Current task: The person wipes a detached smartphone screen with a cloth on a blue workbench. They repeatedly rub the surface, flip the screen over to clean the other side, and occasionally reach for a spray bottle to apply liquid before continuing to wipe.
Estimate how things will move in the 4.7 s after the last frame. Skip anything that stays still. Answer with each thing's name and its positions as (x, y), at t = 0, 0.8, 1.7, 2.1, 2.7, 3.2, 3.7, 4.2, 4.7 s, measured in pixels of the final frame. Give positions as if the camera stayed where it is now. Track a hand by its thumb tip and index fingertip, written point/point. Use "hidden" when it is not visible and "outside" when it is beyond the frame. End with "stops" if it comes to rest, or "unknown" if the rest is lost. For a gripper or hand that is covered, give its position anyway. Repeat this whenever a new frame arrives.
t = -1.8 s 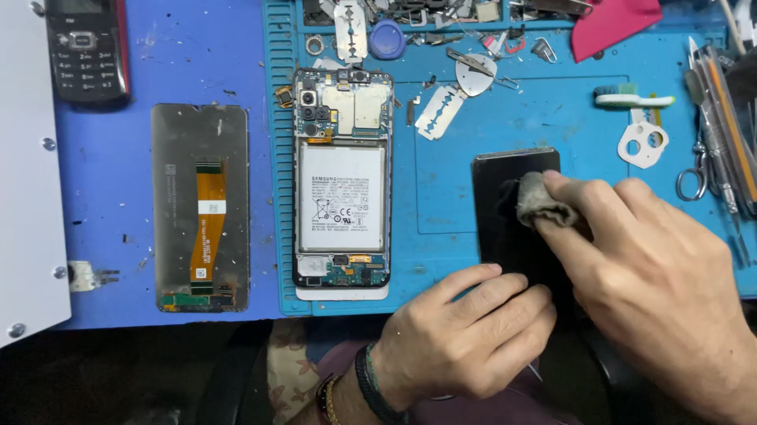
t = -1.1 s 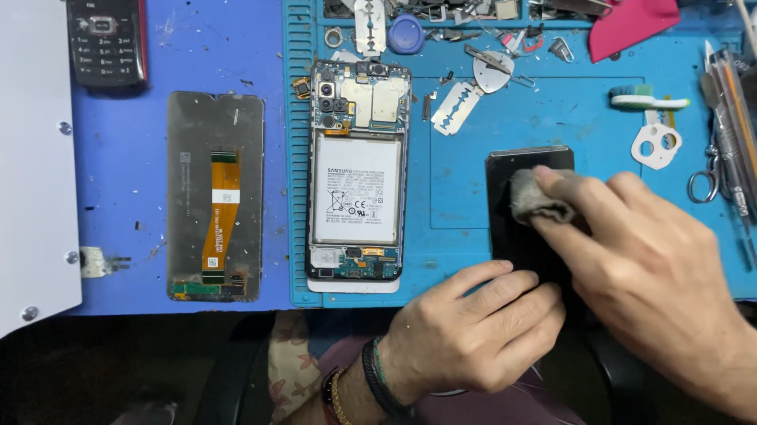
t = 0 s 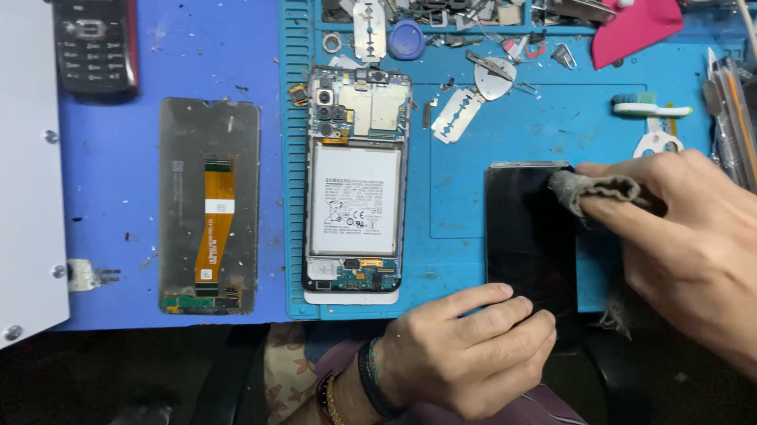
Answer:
black smartphone screen: (532, 257) (532, 266) (548, 312) (523, 311) (513, 306) (511, 305) (516, 310) stops
grey cleaning cloth: (589, 191) (588, 197) (597, 216) (582, 237) (562, 242) (542, 237) (543, 236) (544, 237) (554, 238)
left hand: (543, 336)/(546, 340) (564, 322)/(571, 316) (529, 405)/(600, 372) (505, 370)/(528, 366) (533, 328)/(549, 309) (528, 326)/(544, 307) (533, 331)/(549, 312) stops
right hand: (630, 241)/(573, 201) (614, 228)/(579, 211) (620, 250)/(592, 228) (584, 256)/(580, 248) (579, 265)/(551, 240) (562, 251)/(543, 234) (565, 256)/(548, 237) (566, 256)/(550, 238) (577, 264)/(548, 231)

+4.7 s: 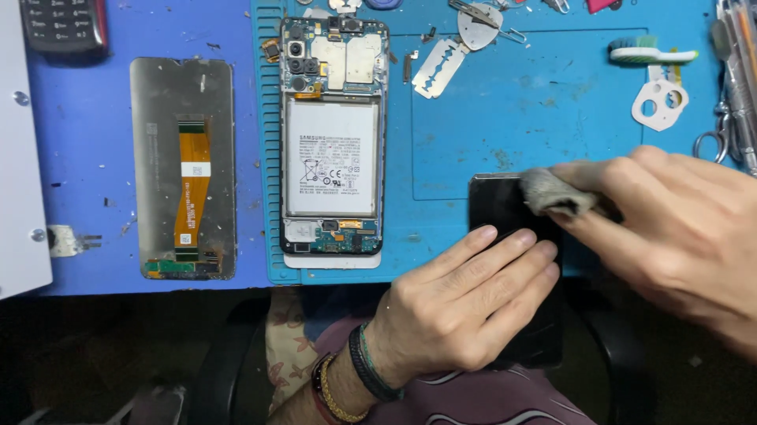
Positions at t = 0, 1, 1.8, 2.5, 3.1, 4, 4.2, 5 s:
grey cleaning cloth: (556, 195) (594, 195) (593, 194) (571, 199) (588, 200) (508, 202) (499, 204) (501, 204)
left hand: (532, 292)/(552, 268) (538, 290)/(557, 269) (535, 288)/(554, 270) (532, 294)/(554, 271) (531, 294)/(550, 273) (521, 296)/(539, 276) (522, 297)/(540, 276) (523, 299)/(535, 281)
right hand: (581, 223)/(549, 188) (632, 230)/(584, 194) (622, 224)/(577, 191) (591, 225)/(570, 202) (627, 238)/(578, 204) (528, 213)/(514, 203) (539, 234)/(508, 200) (531, 239)/(507, 210)

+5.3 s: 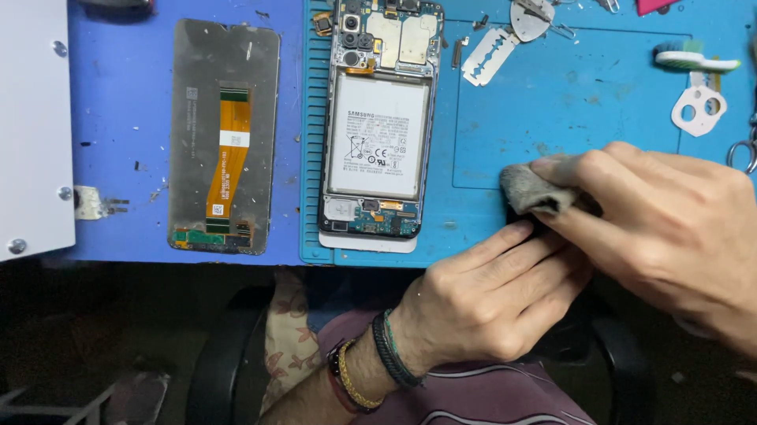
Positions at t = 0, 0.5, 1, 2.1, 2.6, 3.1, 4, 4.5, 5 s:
grey cleaning cloth: (536, 191) (536, 197) (548, 198) (536, 195) (535, 197) (544, 203) (537, 191) (540, 191) (568, 179)
left hand: (564, 287)/(580, 267) (562, 284)/(576, 269) (564, 280)/(580, 263) (561, 287)/(580, 269) (564, 287)/(579, 270) (562, 289)/(579, 268) (559, 287)/(576, 271) (558, 295)/(573, 277) (561, 318)/(581, 303)
right hand: (563, 223)/(550, 202) (567, 235)/(544, 201) (578, 232)/(546, 196) (558, 227)/(531, 192) (558, 229)/(532, 197) (578, 234)/(534, 194) (563, 230)/(532, 192) (563, 228)/(537, 193) (596, 211)/(561, 178)

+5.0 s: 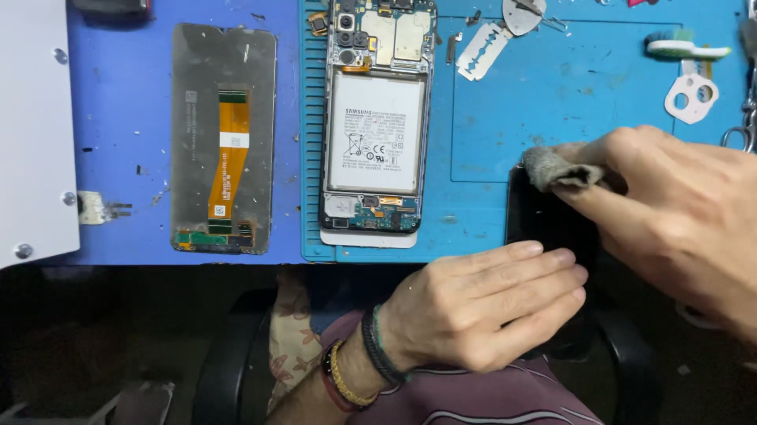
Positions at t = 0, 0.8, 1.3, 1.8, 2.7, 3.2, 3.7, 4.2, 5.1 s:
black smartphone screen: (552, 257) (571, 214) (574, 207) (572, 201) (575, 212) (573, 210) (570, 208) (570, 208) (575, 204)
grey cleaning cloth: (559, 171) (552, 155) (551, 204) (555, 203) (609, 139) (633, 141) (610, 142) (550, 164) (617, 165)
left hand: (558, 306)/(576, 290) (567, 289)/(576, 275) (567, 281)/(570, 279) (567, 280)/(571, 275) (569, 287)/(579, 279) (568, 285)/(580, 278) (567, 302)/(565, 296) (568, 302)/(567, 292) (573, 303)/(574, 301)
right hand: (588, 202)/(552, 170) (582, 180)/(557, 154) (594, 245)/(553, 210) (589, 231)/(571, 222) (629, 161)/(600, 134) (660, 167)/(616, 131) (637, 165)/(603, 138) (579, 189)/(561, 176) (640, 202)/(606, 167)

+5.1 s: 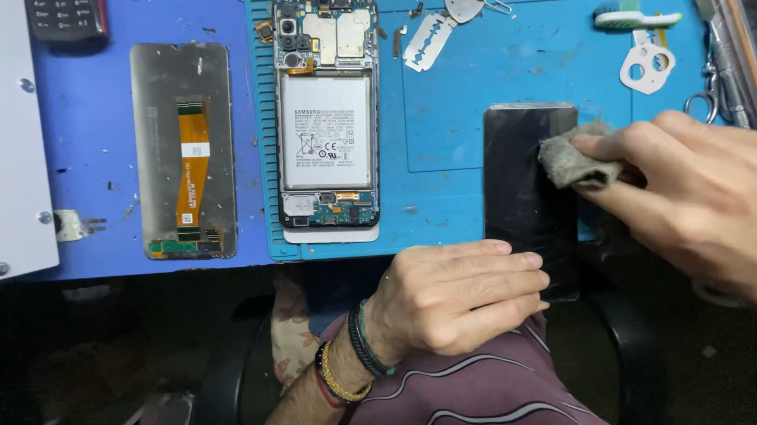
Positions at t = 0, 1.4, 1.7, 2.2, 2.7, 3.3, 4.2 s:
grey cleaning cloth: (577, 161) (572, 191) (593, 187) (592, 184) (599, 180) (595, 172) (602, 208)
left hand: (537, 298)/(538, 296) (539, 306)/(533, 297) (544, 308)/(536, 302) (550, 311)/(535, 304) (547, 309)/(537, 303) stops
right hand: (605, 194)/(566, 162) (608, 235)/(577, 206) (622, 221)/(600, 199) (626, 217)/(596, 199) (628, 205)/(590, 172) (632, 195)/(598, 177) (629, 244)/(598, 215)

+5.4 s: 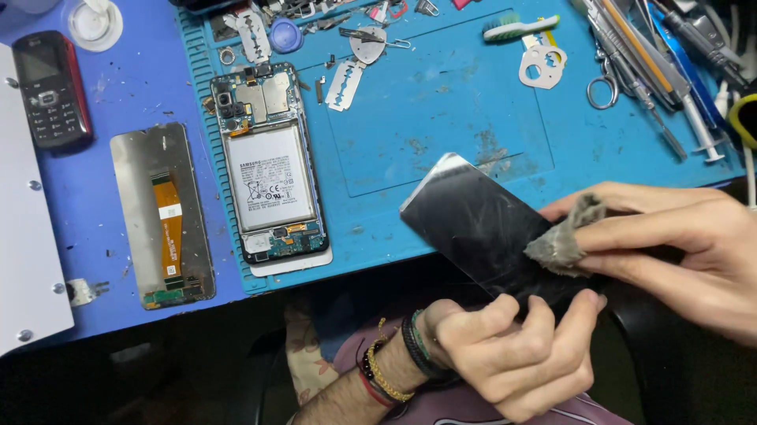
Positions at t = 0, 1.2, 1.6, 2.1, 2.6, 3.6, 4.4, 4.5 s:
black smartphone screen: (503, 242) (476, 223) (439, 170) (437, 186) (437, 192) (433, 192) (430, 190) (431, 186)
grey cleaning cloth: (565, 238) (663, 120) (615, 153) (546, 175) (490, 174) (489, 154) (474, 144) (493, 186)
left hand: (582, 315)/(571, 333) (466, 265)/(481, 255) (442, 213)/(451, 200) (473, 246)/(488, 227) (482, 253)/(490, 241) (475, 251)/(484, 243) (467, 261)/(474, 256) (470, 260)/(474, 256)
right hand: (598, 268)/(556, 262) (654, 150)/(631, 141) (593, 197)/(590, 176) (561, 198)/(530, 185) (521, 202)/(492, 176) (524, 172)/(483, 153) (505, 163)/(472, 151) (546, 212)/(496, 199)

